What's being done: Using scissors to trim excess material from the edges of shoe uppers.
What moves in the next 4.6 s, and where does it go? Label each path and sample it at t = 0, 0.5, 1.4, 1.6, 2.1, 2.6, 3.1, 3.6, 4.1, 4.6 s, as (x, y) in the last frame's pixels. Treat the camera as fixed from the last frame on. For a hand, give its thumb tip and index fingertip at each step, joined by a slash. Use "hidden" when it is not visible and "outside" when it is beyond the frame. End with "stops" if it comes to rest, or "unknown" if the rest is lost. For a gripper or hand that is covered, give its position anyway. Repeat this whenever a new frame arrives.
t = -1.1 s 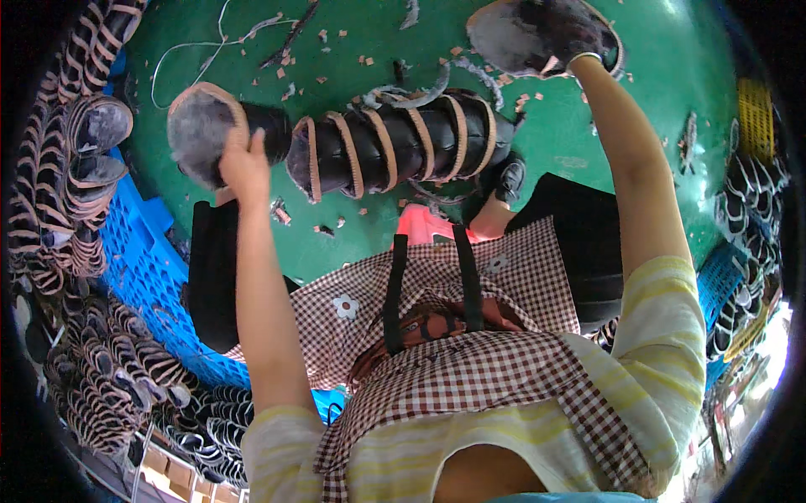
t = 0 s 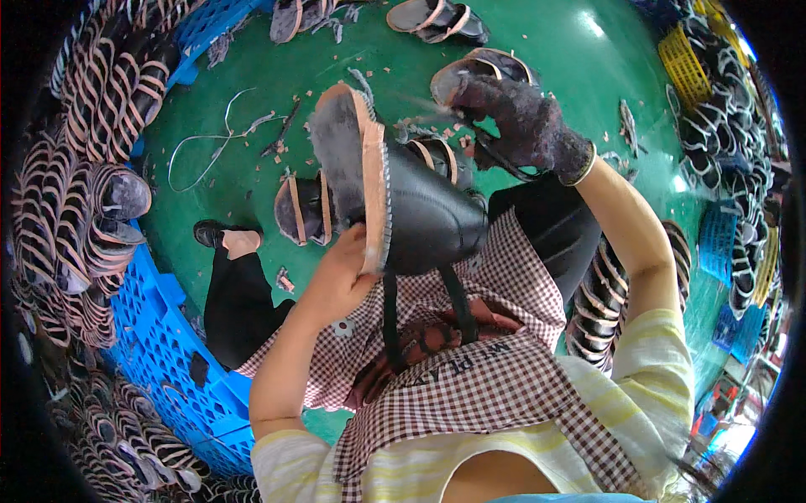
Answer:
black-handled scissors: (485, 141) (511, 158) (581, 140) (595, 155) (592, 137) (473, 152) (497, 156) (488, 192) (497, 109) (473, 83)
black fur-lined shoe upper with tan trim: (390, 189) (397, 197) (511, 211) (507, 209) (469, 202) (434, 214) (410, 286) (410, 301) (399, 181) (376, 141)
left hand: (378, 273)/(379, 249) (395, 264)/(393, 234) (474, 184)/(472, 177) (441, 188)/(436, 186) (375, 162)/(386, 173) (360, 183)/(364, 197) (324, 194)/(322, 211) (361, 183)/(371, 197) (238, 148)/(284, 141) (306, 207)/(315, 171)
right hand: (473, 131)/(460, 98) (482, 180)/(488, 122) (564, 174)/(562, 133) (570, 183)/(572, 139) (549, 154)/(561, 125) (510, 181)/(512, 132) (549, 137)/(516, 108) (524, 165)/(497, 149) (463, 106)/(454, 73) (477, 110)/(478, 69)

